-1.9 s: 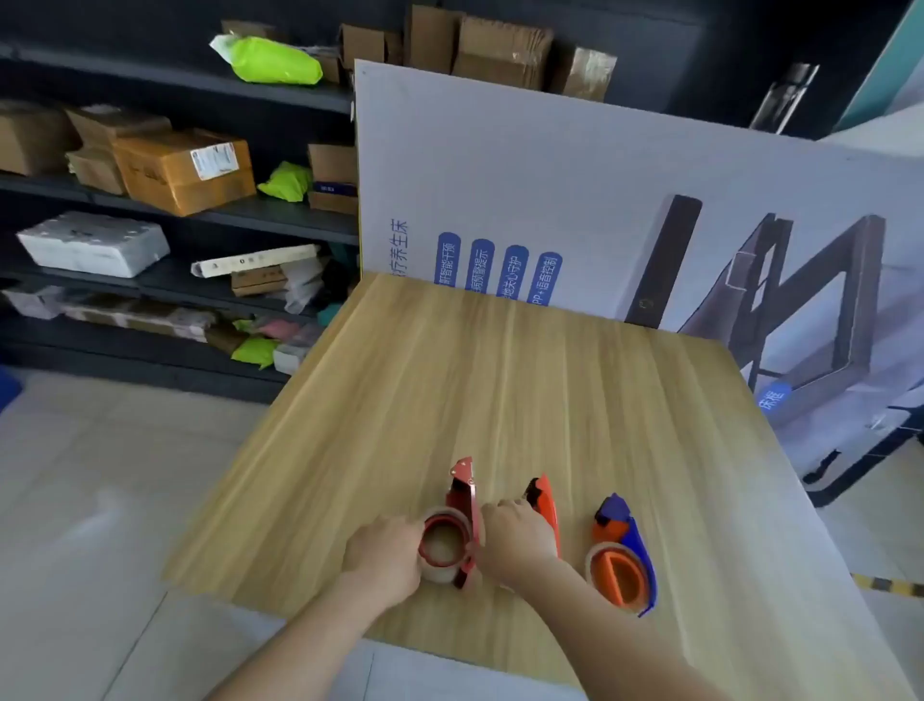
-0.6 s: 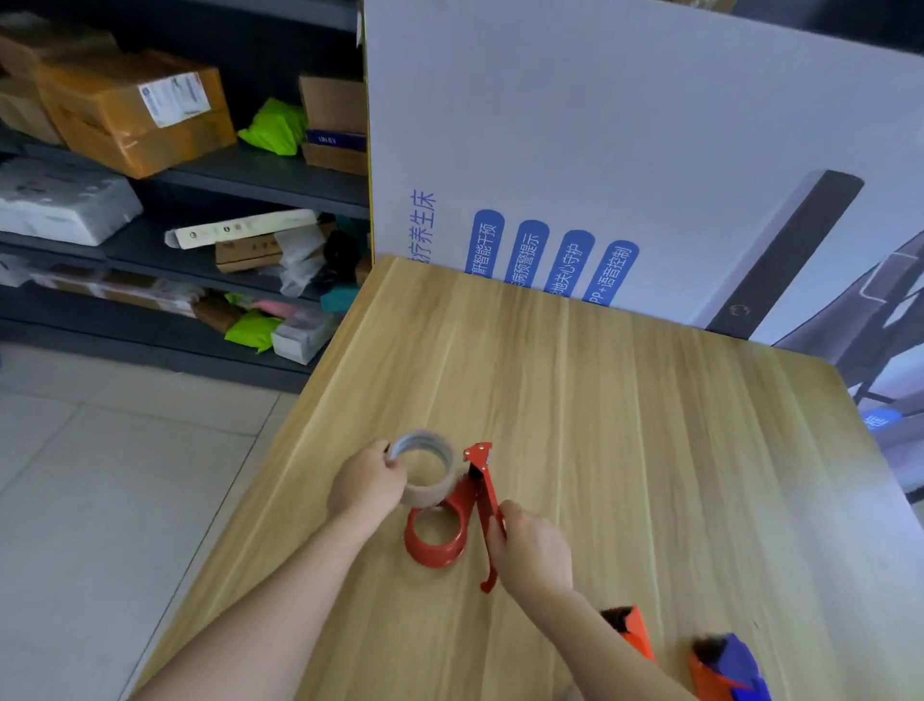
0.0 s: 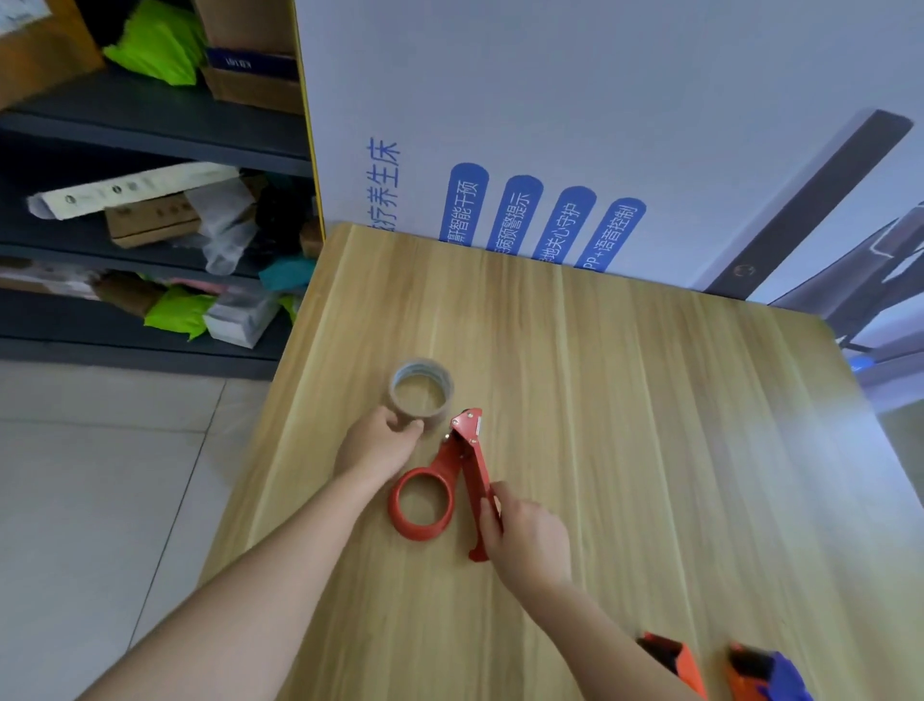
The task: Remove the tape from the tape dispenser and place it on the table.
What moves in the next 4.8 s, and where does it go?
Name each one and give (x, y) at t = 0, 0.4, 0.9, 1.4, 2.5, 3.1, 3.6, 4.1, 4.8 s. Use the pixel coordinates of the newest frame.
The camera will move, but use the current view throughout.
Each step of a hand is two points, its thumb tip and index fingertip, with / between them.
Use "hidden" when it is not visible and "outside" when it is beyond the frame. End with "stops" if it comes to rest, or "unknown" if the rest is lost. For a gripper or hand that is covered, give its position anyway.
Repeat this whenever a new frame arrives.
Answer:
red tape dispenser: (450, 477) (468, 507) outside outside stops
orange and gray tape dispenser: (673, 665) (673, 665) (673, 665) outside (679, 567) (702, 557) (745, 536) (736, 500) (682, 470)
thin white tape roll: hidden hidden outside outside (787, 661) (818, 672) (841, 659) (759, 620) (718, 562)
left hand: (419, 418)/(404, 424) (430, 512)/(435, 521) outside outside (767, 620)/(803, 654) (790, 674)/(791, 647) (903, 683)/(789, 597) (747, 648)/(794, 673) (701, 591)/(720, 611)
right hand: (485, 497)/(488, 500) (497, 523)/(498, 529) outside outside/(674, 668) (775, 572)/(718, 547) (805, 633)/(751, 596) (862, 633)/(735, 557) (776, 561)/(733, 543) (729, 523)/(702, 520)

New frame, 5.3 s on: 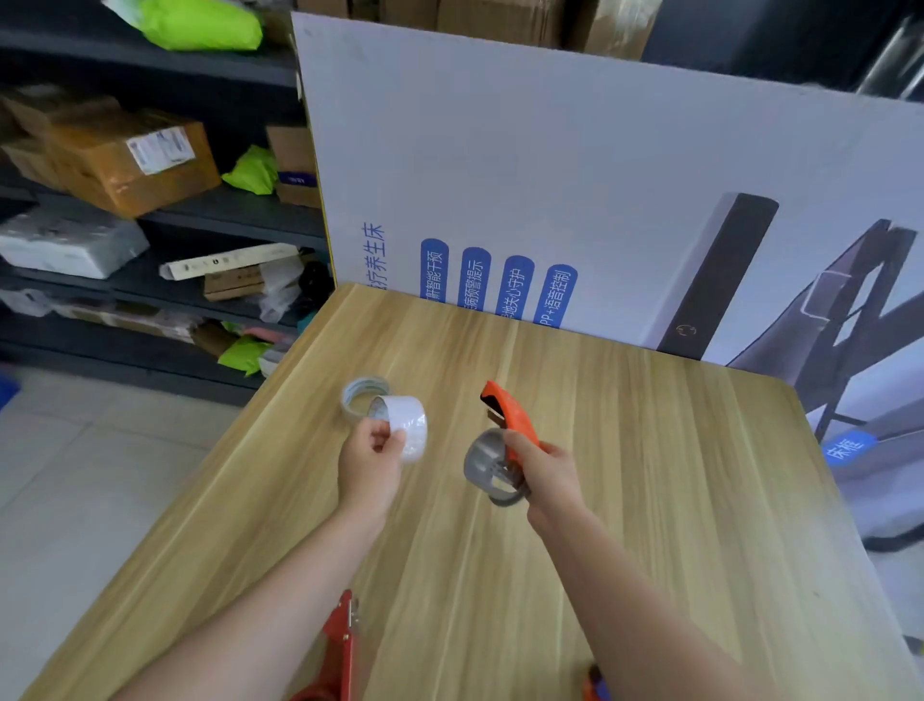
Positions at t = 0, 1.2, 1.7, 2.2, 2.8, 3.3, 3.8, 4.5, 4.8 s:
orange and gray tape dispenser: (504, 441) (484, 642) outside outside stops
thin white tape roll: (400, 428) (447, 421) stops
blue and orange tape dispenser: (595, 685) (595, 685) (595, 685) outside (705, 619) (663, 512) (614, 487) (626, 557) outside
thin tan tape roll with red core: outside outside outside outside (669, 645) (589, 502) (544, 437) (546, 444) (546, 444)
left hand: (397, 432)/(398, 435) (451, 634)/(455, 640) outside outside (658, 617)/(643, 606) (583, 518)/(581, 524) (547, 453)/(550, 459) (592, 565)/(606, 553) outside/(610, 687)
right hand: (502, 440)/(506, 449) (489, 680)/(502, 647) outside outside (671, 605)/(668, 633) (643, 513)/(642, 536) (599, 497)/(618, 503) (622, 560)/(621, 562) outside

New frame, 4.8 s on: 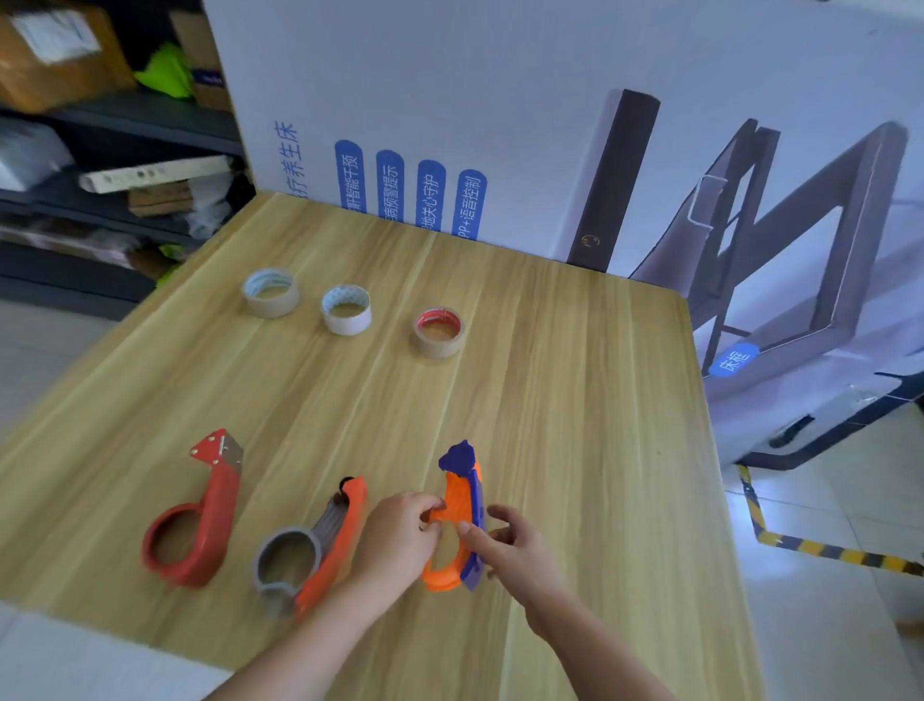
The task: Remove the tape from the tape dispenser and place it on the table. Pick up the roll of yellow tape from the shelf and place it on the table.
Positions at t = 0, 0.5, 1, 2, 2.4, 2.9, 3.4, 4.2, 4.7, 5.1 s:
blue and orange tape dispenser: (459, 516) (463, 574) (454, 615) hidden hidden hidden hidden hidden hidden hidden
left hand: (436, 519)/(447, 503) (447, 562)/(450, 549) (342, 520)/(340, 525) outside outside outside outside outside outside outside
right hand: (461, 524)/(475, 516) (465, 584)/(480, 560) (420, 528)/(440, 475) outside outside outside outside outside outside outside

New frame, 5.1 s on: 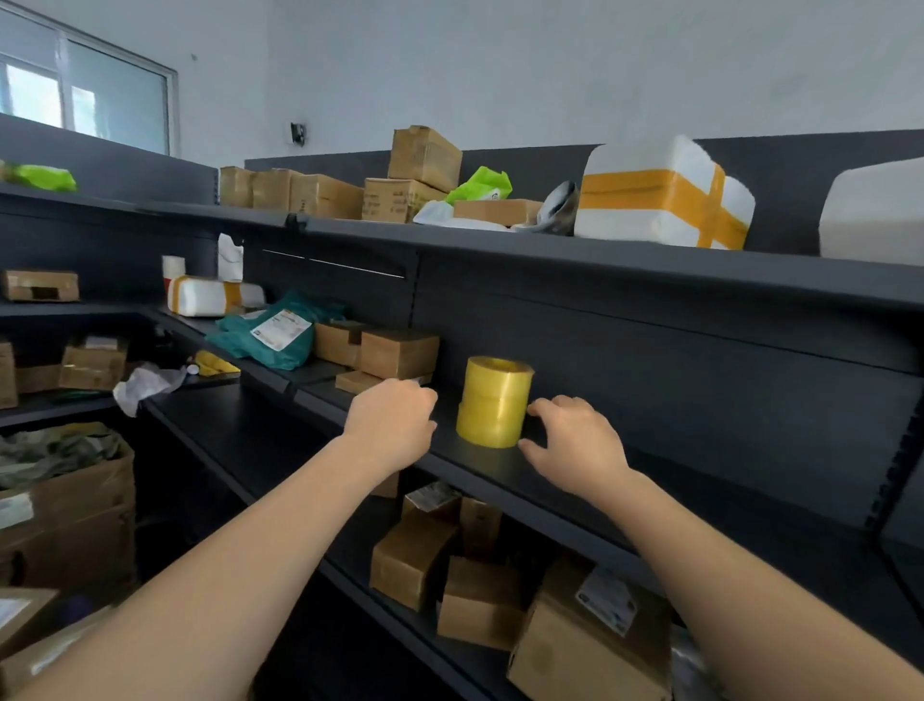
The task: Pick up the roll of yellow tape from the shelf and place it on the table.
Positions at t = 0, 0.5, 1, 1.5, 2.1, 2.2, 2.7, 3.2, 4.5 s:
stack of yellow tape rolls: (492, 409) (492, 411) (493, 413) (510, 432) (504, 434) (504, 434) (529, 454) (718, 636) hidden
left hand: (437, 413)/(430, 398) (484, 349)/(469, 353) (485, 356)/(475, 369) (496, 434)/(486, 370) (482, 379)/(482, 372) (479, 381)/(478, 372) (493, 406)/(494, 376) (676, 574)/(672, 513) unknown
right hand: (517, 436)/(530, 414) (518, 357)/(534, 366) (515, 368)/(516, 382) (519, 423)/(527, 384) (517, 383)/(513, 395) (519, 385)/(522, 393) (555, 424)/(570, 404) (791, 642)/(810, 591) unknown

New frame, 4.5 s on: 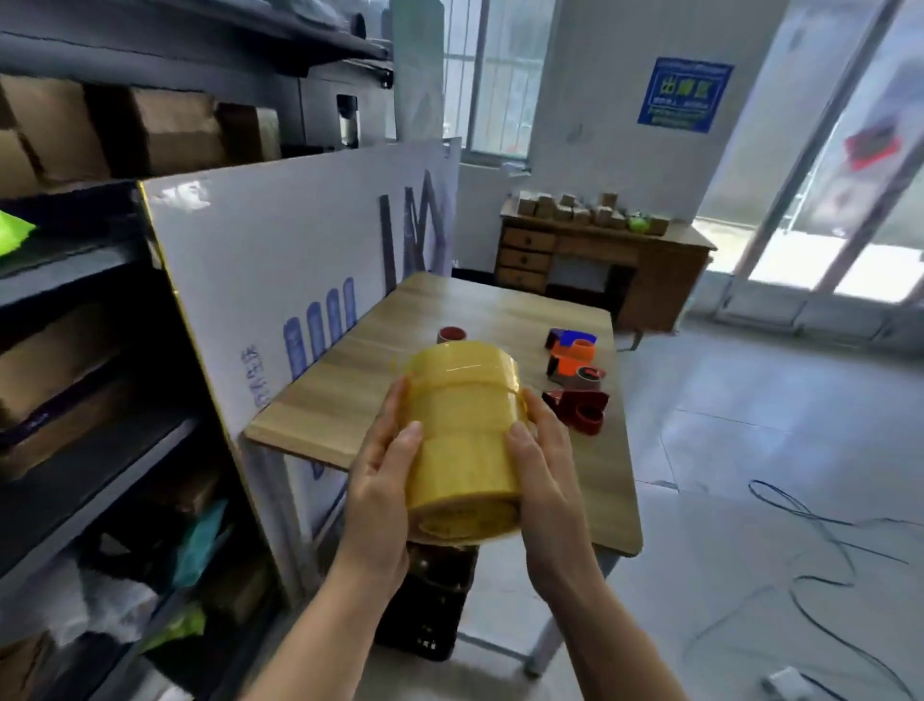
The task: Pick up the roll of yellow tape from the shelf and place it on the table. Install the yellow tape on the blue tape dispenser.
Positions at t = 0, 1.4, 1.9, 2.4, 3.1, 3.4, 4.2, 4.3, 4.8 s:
stack of yellow tape rolls: (463, 455) (685, 316) (644, 302) (607, 303) (569, 310) (572, 306) (592, 274) stops
single yellow tape roll: hidden hidden hidden hidden hidden (569, 298) (600, 241) (604, 235) (626, 225)
left hand: (417, 423)/(404, 366) (669, 292)/(657, 280) (628, 284)/(613, 282) (590, 285)/(587, 294) (548, 286)/(553, 307) (566, 297)/(544, 297) (590, 251)/(582, 226) (593, 242)/(585, 222) (610, 229)/(610, 208)
right hand: (513, 423)/(523, 379) (704, 292)/(696, 290) (654, 277)/(645, 285) (606, 269)/(596, 288) (565, 278)/(564, 303) (563, 274)/(571, 295) (604, 228)/(600, 240) (612, 223)/(604, 235) (636, 214)/(627, 220)

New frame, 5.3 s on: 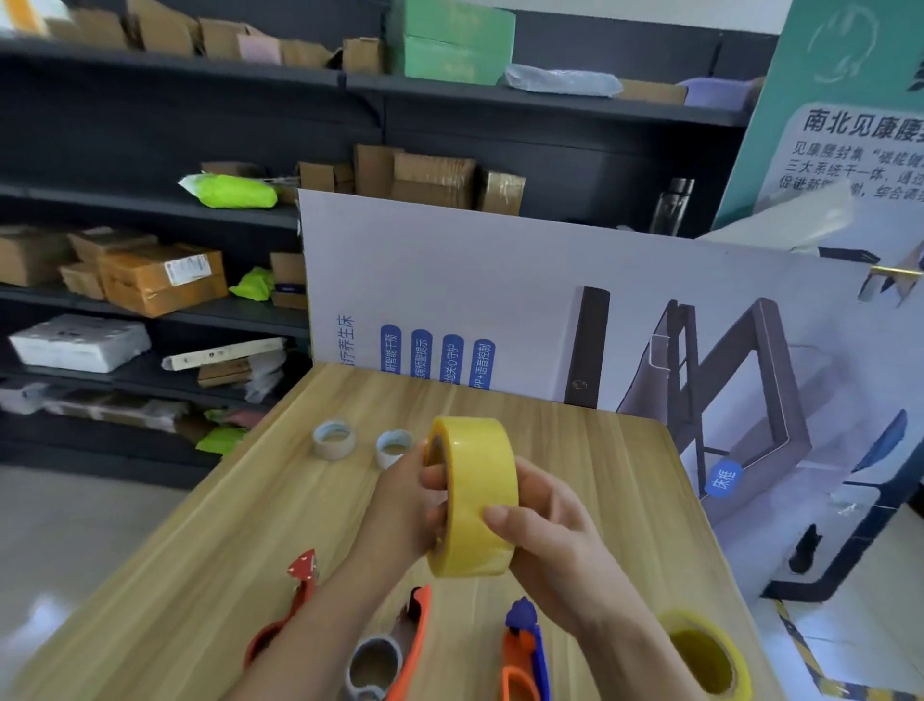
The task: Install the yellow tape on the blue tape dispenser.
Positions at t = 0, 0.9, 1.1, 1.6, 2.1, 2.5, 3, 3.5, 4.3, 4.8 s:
single yellow tape roll: (471, 496) (397, 442) (415, 445) (412, 450) (407, 459) (406, 456) (414, 426) (410, 494) (420, 543) (447, 562)
left hand: (459, 462)/(456, 490) (386, 400)/(386, 400) (411, 406)/(405, 408) (392, 392)/(402, 368) (396, 408)/(409, 379) (384, 408)/(407, 354) (384, 416)/(384, 428) (391, 425)/(391, 449) (397, 478)/(399, 481) (439, 528)/(431, 529)
right hand: (474, 509)/(435, 462) (392, 439)/(366, 415) (404, 454)/(377, 409) (410, 418)/(379, 435) (401, 458)/(383, 440) (408, 473)/(384, 436) (391, 459)/(402, 435) (404, 447)/(406, 473) (416, 497)/(440, 462) (435, 575)/(452, 583)

